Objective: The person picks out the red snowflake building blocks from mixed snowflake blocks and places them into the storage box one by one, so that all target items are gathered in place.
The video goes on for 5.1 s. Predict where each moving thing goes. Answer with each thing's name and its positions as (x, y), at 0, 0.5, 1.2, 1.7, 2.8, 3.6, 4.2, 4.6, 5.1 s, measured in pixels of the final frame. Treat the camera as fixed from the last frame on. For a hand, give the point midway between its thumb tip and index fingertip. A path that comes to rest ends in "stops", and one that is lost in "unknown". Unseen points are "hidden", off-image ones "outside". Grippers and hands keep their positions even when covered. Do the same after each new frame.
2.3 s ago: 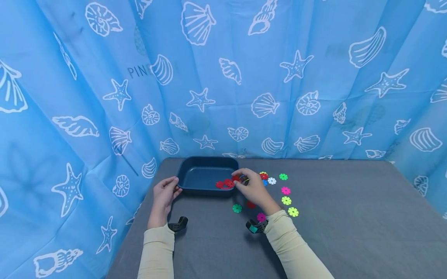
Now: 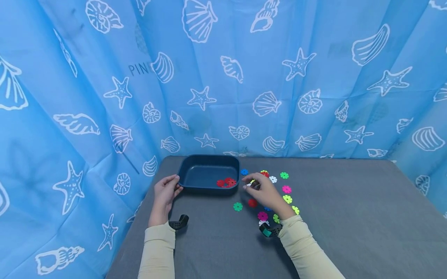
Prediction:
right hand: (247, 184) (252, 190) (254, 197) (254, 200) stops

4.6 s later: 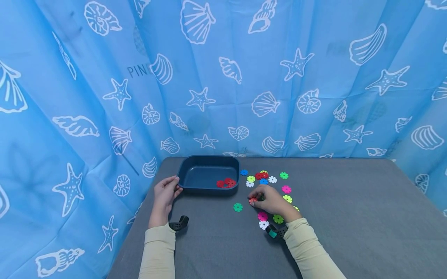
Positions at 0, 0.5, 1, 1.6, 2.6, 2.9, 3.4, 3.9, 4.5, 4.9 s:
red snowflake block: (253, 201) (252, 201) (253, 200) (253, 199) (254, 196) (254, 196) (254, 195) (255, 193) stops

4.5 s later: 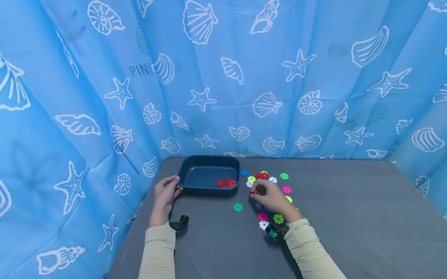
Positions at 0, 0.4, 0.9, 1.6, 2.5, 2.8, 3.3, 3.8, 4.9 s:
red snowflake block: (254, 192) (254, 191) (253, 189) (249, 183) (243, 178) (240, 178) (237, 178) (234, 179) (230, 182)
right hand: (256, 195) (256, 194) (256, 192) (251, 185) (245, 180) (243, 179) (240, 179) (236, 179) (249, 173)

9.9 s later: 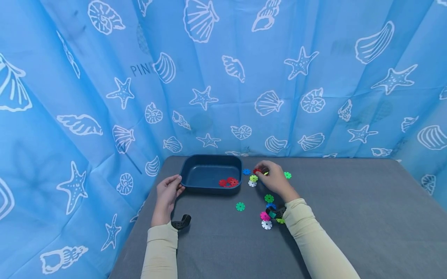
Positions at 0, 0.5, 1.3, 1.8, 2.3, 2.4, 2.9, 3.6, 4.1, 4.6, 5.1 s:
red snowflake block: (256, 171) (254, 170) (248, 171) (243, 172) (238, 174) (237, 174) (236, 175) (217, 184) stops
right hand: (260, 171) (257, 170) (251, 171) (246, 172) (241, 174) (240, 174) (239, 174) (241, 174) (248, 171) (254, 170) (262, 170)

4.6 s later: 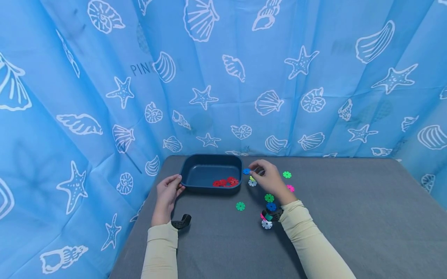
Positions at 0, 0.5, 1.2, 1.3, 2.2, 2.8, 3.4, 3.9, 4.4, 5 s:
right hand: (255, 170) (262, 169) (267, 171) (268, 171) (268, 175) stops

